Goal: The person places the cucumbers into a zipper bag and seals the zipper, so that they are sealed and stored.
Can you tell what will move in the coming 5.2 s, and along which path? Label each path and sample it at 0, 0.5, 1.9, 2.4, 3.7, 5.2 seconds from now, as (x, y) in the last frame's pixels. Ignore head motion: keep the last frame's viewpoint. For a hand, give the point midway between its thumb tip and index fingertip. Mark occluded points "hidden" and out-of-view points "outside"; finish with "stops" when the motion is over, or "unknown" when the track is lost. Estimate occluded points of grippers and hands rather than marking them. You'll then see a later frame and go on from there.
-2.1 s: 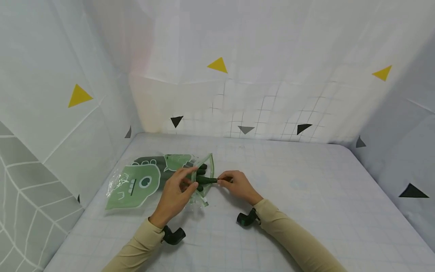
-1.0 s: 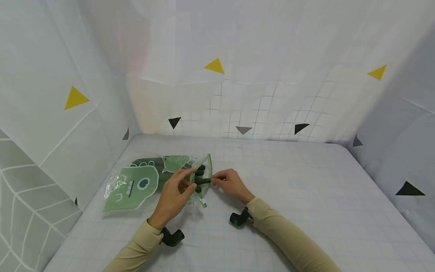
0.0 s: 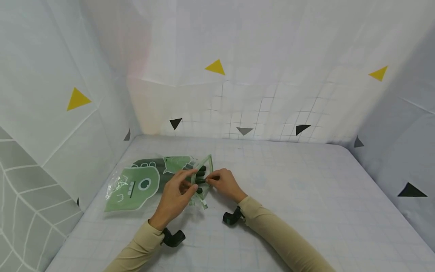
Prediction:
left hand: (202, 178) (205, 183) (207, 200) (206, 207) (215, 210) (210, 208)
right hand: (210, 180) (219, 164) (215, 187) (213, 205) (212, 210) (213, 198)

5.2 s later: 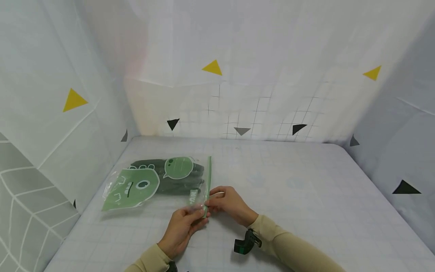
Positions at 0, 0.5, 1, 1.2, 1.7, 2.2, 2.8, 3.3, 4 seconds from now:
right hand: (211, 198) (212, 192) (211, 190) (211, 189) (211, 186) (212, 182) (213, 176) (213, 172) (214, 167)

